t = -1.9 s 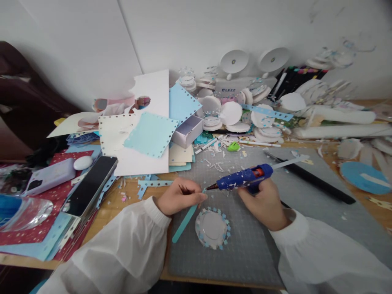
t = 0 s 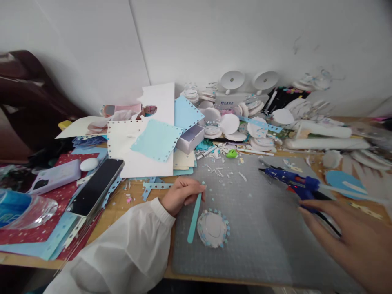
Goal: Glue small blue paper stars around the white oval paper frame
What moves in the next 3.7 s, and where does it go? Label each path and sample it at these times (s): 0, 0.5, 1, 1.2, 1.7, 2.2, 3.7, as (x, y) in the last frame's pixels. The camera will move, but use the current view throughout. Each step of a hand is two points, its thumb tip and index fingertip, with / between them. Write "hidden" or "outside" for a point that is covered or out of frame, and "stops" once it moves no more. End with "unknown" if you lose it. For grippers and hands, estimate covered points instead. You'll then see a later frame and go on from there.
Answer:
teal tweezers: (195, 215) (195, 215) (248, 177) (233, 185) (232, 187) (231, 188) (232, 183)
small blue paper star: (203, 183) (212, 184) (222, 184) (216, 199) (216, 204) (215, 205) hidden
left hand: (207, 186)/(204, 201) (201, 179)/(190, 193) (207, 184)/(199, 204) (211, 204)/(196, 215) (211, 214)/(206, 220) stops
right hand: (295, 214)/(292, 204) (197, 201)/(193, 202) (233, 181)/(233, 181) (229, 186)/(230, 185) (225, 190)/(226, 191) (224, 191)/(225, 192) (232, 182)/(230, 182)

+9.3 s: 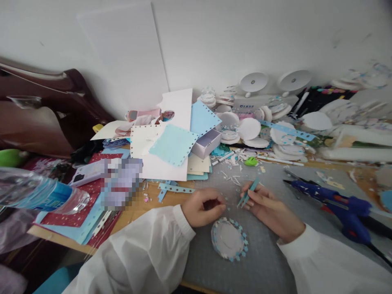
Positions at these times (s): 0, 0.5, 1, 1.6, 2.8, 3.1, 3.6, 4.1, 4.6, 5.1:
teal tweezers: (248, 194) (248, 194) (266, 188) (274, 185) (277, 185) (277, 185) (279, 185) (295, 190) (302, 192) (294, 191)
white oval paper frame with blue stars: (230, 239) (230, 239) (231, 232) (232, 233) (238, 231) stops
left hand: (227, 208)/(225, 212) (221, 197)/(226, 198) (231, 222)/(225, 219) (229, 222)/(226, 221) (137, 180)/(117, 168) (139, 178)/(118, 169) (139, 174)/(118, 167) (200, 204)/(205, 188) (201, 227)/(207, 209) (140, 241)/(142, 222)
right hand: (249, 191)/(246, 191) (249, 192)/(251, 194) (263, 189)/(264, 184) (277, 181)/(281, 184) (270, 184)/(276, 184) (269, 184)/(275, 184) (272, 184)/(278, 184) (276, 187)/(290, 188) (278, 189)/(294, 189) (275, 189)/(288, 189)

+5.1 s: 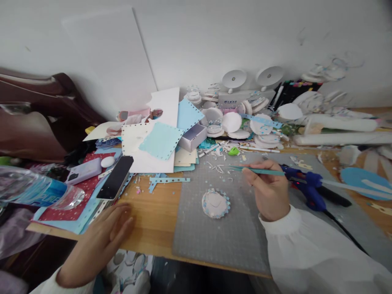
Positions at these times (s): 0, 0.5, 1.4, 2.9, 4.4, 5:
teal tweezers: (259, 171) (259, 168) (246, 172) (237, 179) (229, 191) (230, 190)
left hand: (132, 226)/(134, 210) (227, 216)/(223, 187) (205, 177)/(206, 183) (206, 181)/(210, 186) (205, 185)/(209, 201) (205, 184)/(209, 200)
right hand: (244, 171)/(255, 170) (246, 167)/(256, 166) (233, 174)/(239, 174) (228, 181)/(234, 179) (220, 194)/(225, 195) (221, 194)/(225, 194)

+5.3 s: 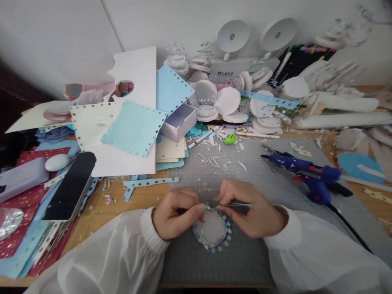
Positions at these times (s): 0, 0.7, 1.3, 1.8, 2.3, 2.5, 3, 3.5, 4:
teal tweezers: (233, 205) (233, 204) (235, 200) (234, 204) (237, 197) (234, 203) (241, 191) (237, 185) (236, 186)
left hand: (207, 206)/(206, 229) (208, 206)/(203, 230) (207, 205)/(201, 233) (205, 204)/(200, 234) (199, 194)/(197, 228) (196, 191)/(196, 226) (197, 189)/(199, 217) (204, 197)/(205, 196) (205, 198)/(204, 201)
right hand: (220, 207)/(224, 212) (220, 205)/(224, 210) (224, 199)/(224, 205) (221, 201)/(220, 209) (223, 198)/(227, 202) (220, 203)/(224, 208) (225, 193)/(234, 196) (229, 186)/(240, 186) (228, 187)/(238, 187)

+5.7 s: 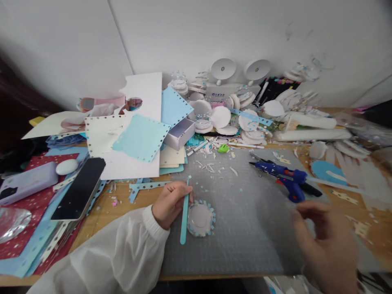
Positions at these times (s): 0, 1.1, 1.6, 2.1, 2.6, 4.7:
blue hot glue gun: (283, 172) (283, 172) (283, 172) (275, 169) (248, 184) (288, 174)
teal tweezers: (185, 212) (160, 209) (194, 229) (192, 228) (192, 225) (194, 225)
white oval paper frame with blue stars: (201, 218) (205, 223) (210, 225) stops
small blue paper star: (189, 176) hidden (203, 193) (202, 191) (202, 192) (196, 184)
left hand: (193, 186)/(188, 203) (174, 179)/(168, 197) (206, 207)/(199, 222) (207, 204)/(195, 221) (205, 205)/(194, 222) (201, 199)/(194, 218)

